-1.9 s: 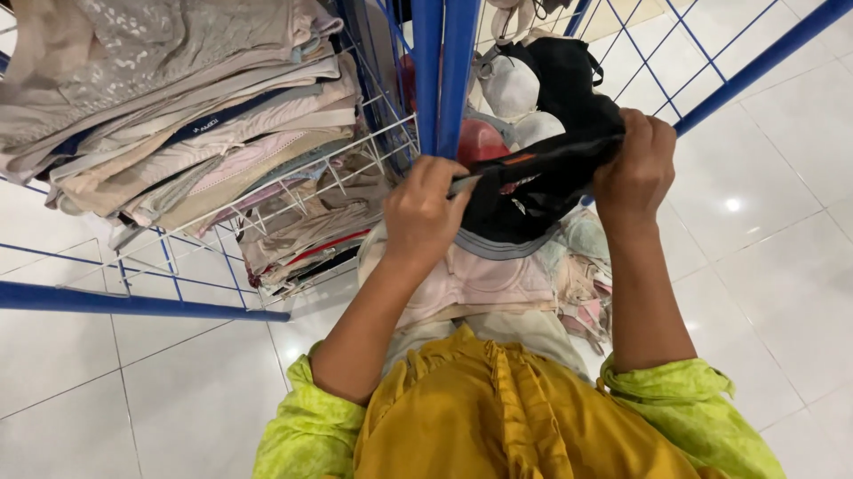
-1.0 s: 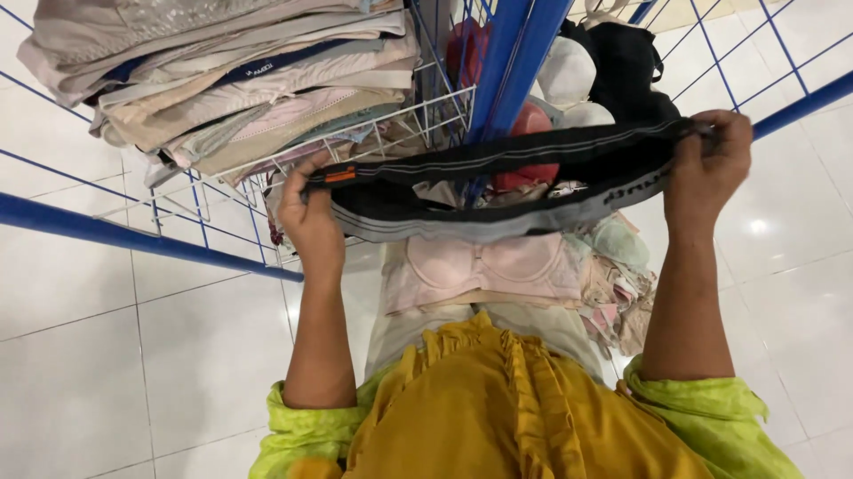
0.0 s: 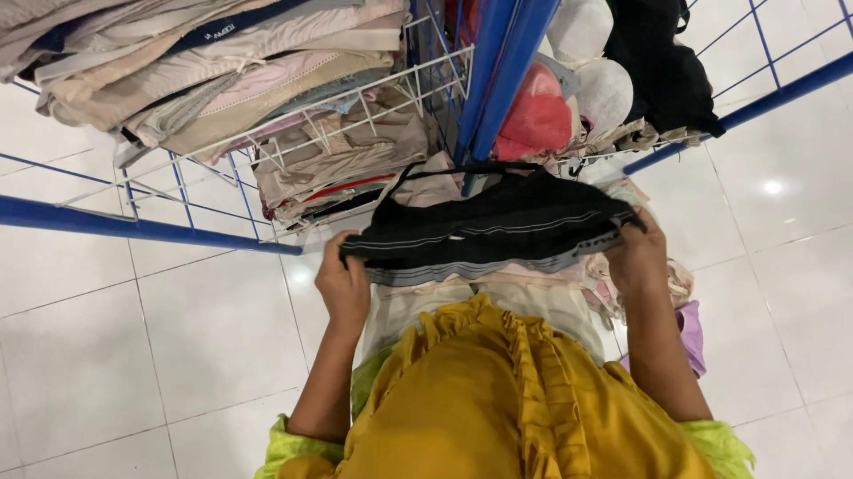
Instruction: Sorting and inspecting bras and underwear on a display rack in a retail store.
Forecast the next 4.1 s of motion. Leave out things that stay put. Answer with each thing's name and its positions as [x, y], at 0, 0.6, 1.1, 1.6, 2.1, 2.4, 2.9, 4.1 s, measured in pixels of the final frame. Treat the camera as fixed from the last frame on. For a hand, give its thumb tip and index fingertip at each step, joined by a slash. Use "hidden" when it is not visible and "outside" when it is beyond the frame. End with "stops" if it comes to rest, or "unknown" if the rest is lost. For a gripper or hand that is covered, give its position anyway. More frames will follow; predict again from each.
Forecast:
black sports bra: [486, 229] [467, 230] [480, 170] [486, 178] [493, 188] [474, 239] [473, 236] [485, 234]
left hand: [352, 255]/[354, 234] [428, 270]/[398, 212] [366, 190]/[361, 151] [338, 198]/[336, 167] [342, 204]/[343, 182] [369, 291]/[374, 281] [399, 285]/[403, 237] [435, 222]/[429, 211]
right hand: [617, 225]/[616, 208] [543, 178]/[532, 143] [606, 157]/[591, 139] [668, 146]/[663, 133] [675, 145]/[674, 146] [604, 268]/[603, 256] [534, 236]/[543, 198] [469, 177]/[464, 197]

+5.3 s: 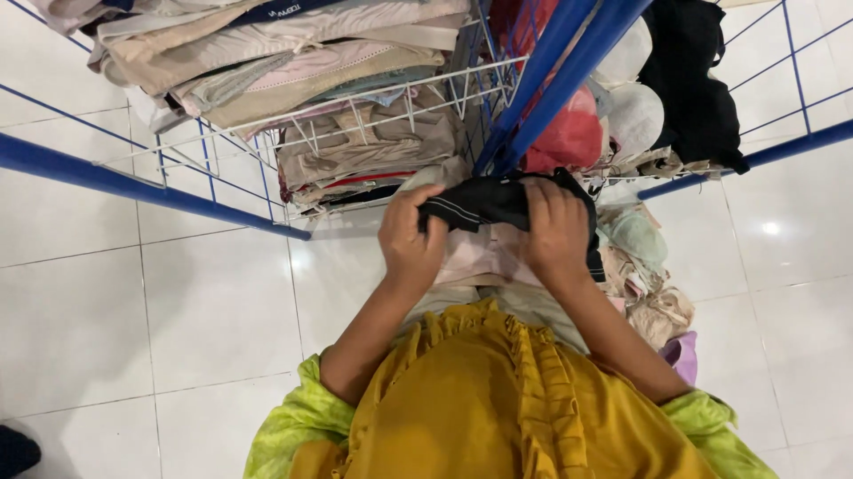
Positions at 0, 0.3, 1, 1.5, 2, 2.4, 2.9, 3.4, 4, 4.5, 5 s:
black sports bra: [493, 202] [487, 205] [511, 206] [496, 236] [500, 231] [502, 223] [444, 238] stops
mint green lace bra: [634, 234] [634, 234] [634, 234] [634, 234] [634, 234] [634, 234] [634, 234] [648, 183] [756, 196] [591, 257] [422, 403]
left hand: [433, 211]/[439, 189] [393, 201]/[391, 185] [357, 232]/[369, 206] [364, 277]/[387, 251] [364, 274]/[390, 245] [471, 223]/[471, 190] [434, 234]/[421, 204] [429, 236]/[418, 205] [434, 231]/[425, 197] [502, 203]/[494, 149] [417, 244]/[438, 216]
right hand: [524, 227]/[531, 183] [591, 230]/[594, 190] [652, 235]/[643, 214] [625, 275]/[607, 246] [642, 284]/[614, 252] [516, 221]/[540, 181] [553, 224]/[548, 232] [561, 243]/[560, 241] [801, 234]/[801, 221] [766, 180]/[749, 178] [579, 198]/[579, 183]

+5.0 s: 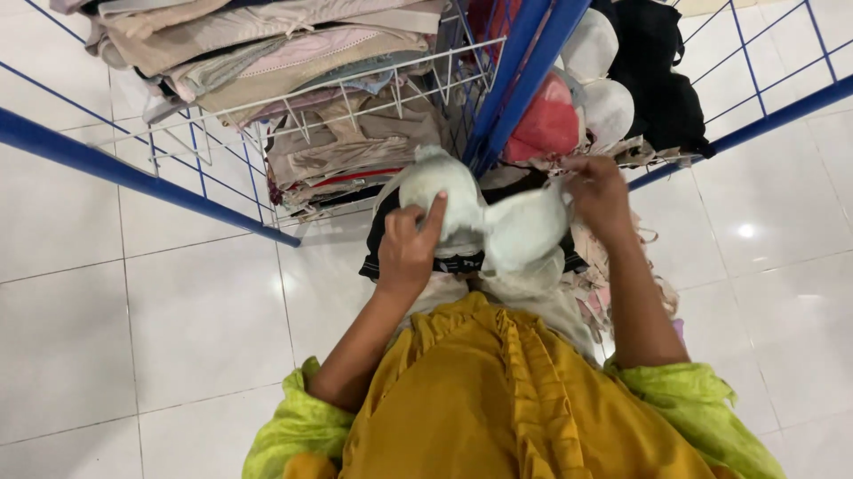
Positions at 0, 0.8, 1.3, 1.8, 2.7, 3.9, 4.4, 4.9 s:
black sports bra: [460, 253] [460, 253] [460, 253] [460, 253] [460, 253] [589, 192] [615, 51] [594, 91]
mint green lace bra: [485, 216] [482, 220] [513, 197] [470, 233] [467, 228] [583, 198] [618, 69] [604, 87]
left hand: [421, 226]/[442, 195] [430, 215]/[447, 182] [417, 196]/[437, 164] [380, 276]/[394, 249] [414, 255]/[394, 221] [517, 161]/[519, 141] [592, 52]/[598, 23] [553, 81]/[553, 48]
right hand: [570, 180]/[570, 166] [507, 277]/[530, 231] [588, 224]/[599, 171] [573, 248]/[556, 218] [523, 224]/[547, 187] [586, 256]/[579, 242] [589, 126]/[585, 124] [567, 133]/[591, 141]

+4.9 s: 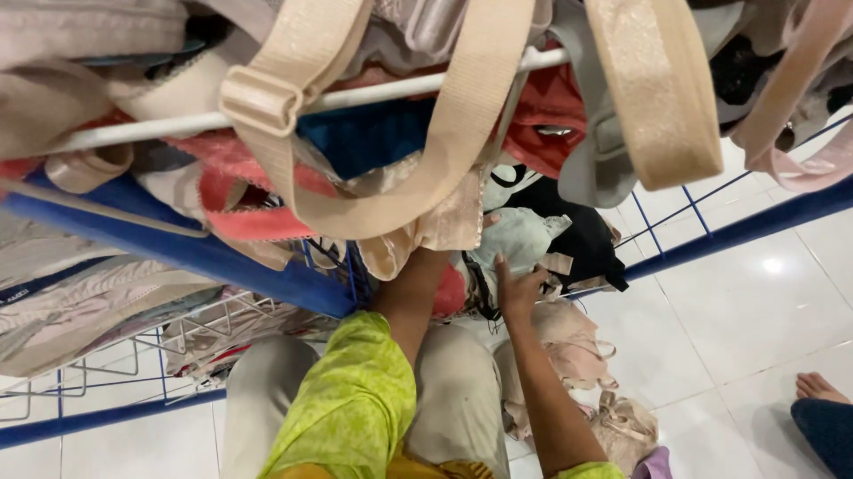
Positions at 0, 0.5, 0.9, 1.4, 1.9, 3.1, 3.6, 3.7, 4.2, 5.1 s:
black sports bra: [477, 282] [469, 262] [463, 246] [455, 226] hidden hidden hidden hidden hidden hidden
mint green lace bra: [513, 233] [518, 222] [515, 217] [500, 219] stops
beige padded bra: [526, 373] [526, 373] [526, 373] [526, 373] [526, 373] [501, 347] [500, 351] [497, 360] outside outside
left hand: [461, 218]/[454, 184] [494, 211]/[483, 168] [495, 229]/[482, 181] [402, 343]/[404, 320] [295, 410]/[300, 396] [262, 418]/[261, 406] [262, 421]/[258, 407] [262, 413]/[258, 399] outside/[268, 418] [209, 471]/[202, 424]
right hand: [496, 257]/[530, 256] [475, 265]/[519, 229] [491, 261]/[524, 231] [531, 406]/[548, 396] [524, 405]/[530, 396] [525, 375]/[525, 366] [549, 341]/[537, 330] [557, 336]/[544, 330] outside [170, 361]/[169, 345]

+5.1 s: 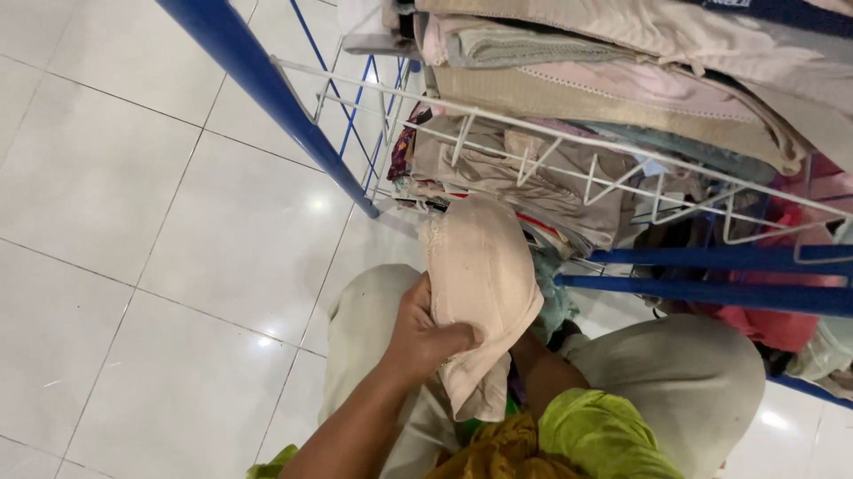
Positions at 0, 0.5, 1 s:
beige padded bra: [480, 290] [480, 278] [482, 244]
left hand: [474, 334]/[473, 276] [478, 315]/[469, 257] [458, 278]/[466, 215]
right hand: [478, 186]/[468, 165] [479, 243]/[465, 216] [537, 289]/[541, 257]

